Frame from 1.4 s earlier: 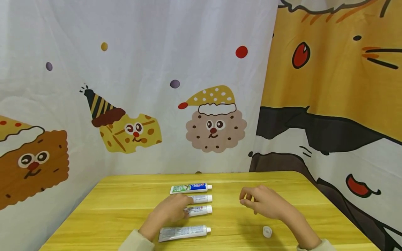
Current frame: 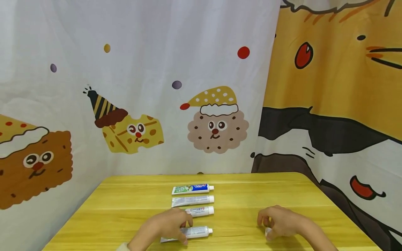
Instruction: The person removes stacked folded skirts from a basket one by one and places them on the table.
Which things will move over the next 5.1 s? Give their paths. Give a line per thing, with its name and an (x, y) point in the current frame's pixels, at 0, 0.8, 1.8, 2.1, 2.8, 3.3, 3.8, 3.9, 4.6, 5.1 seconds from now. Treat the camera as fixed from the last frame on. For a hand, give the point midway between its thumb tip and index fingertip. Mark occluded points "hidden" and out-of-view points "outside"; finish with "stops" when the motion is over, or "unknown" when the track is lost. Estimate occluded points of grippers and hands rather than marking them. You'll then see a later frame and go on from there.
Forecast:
silver-white toothpaste tube: (187, 234) (187, 234) (193, 221) (196, 211) (204, 202) (204, 203) stops
small white toothpaste cap: (268, 231) (268, 231) (255, 210) (249, 200) (234, 190) (232, 192) (232, 195) (232, 195) (232, 198) (233, 198)
left hand: (191, 237) (190, 239) (197, 224) (201, 213) (210, 205) (211, 205) (213, 206) stops
right hand: (266, 235) (267, 237) (252, 214) (247, 202) (234, 191) (233, 194) stops

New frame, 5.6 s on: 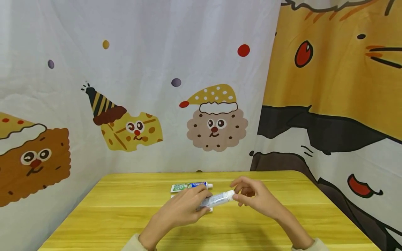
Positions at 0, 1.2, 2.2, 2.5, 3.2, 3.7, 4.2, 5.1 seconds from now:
right hand: (233, 192) (233, 197) stops

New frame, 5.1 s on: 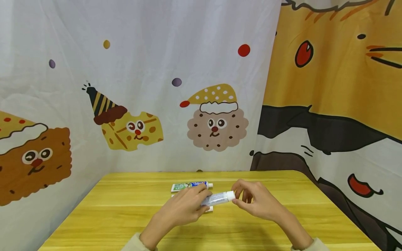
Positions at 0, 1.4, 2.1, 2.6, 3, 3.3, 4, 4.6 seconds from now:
silver-white toothpaste tube: (205, 202) (205, 202) (205, 202) (205, 202) (205, 201) (205, 202) (205, 201) (198, 206)
small white toothpaste cap: (231, 195) (231, 196) (231, 196) (231, 196) (231, 196) (231, 196) (230, 196) (223, 201)
left hand: (212, 204) (212, 204) (212, 204) (213, 204) (212, 204) (212, 204) (212, 203) (206, 210)

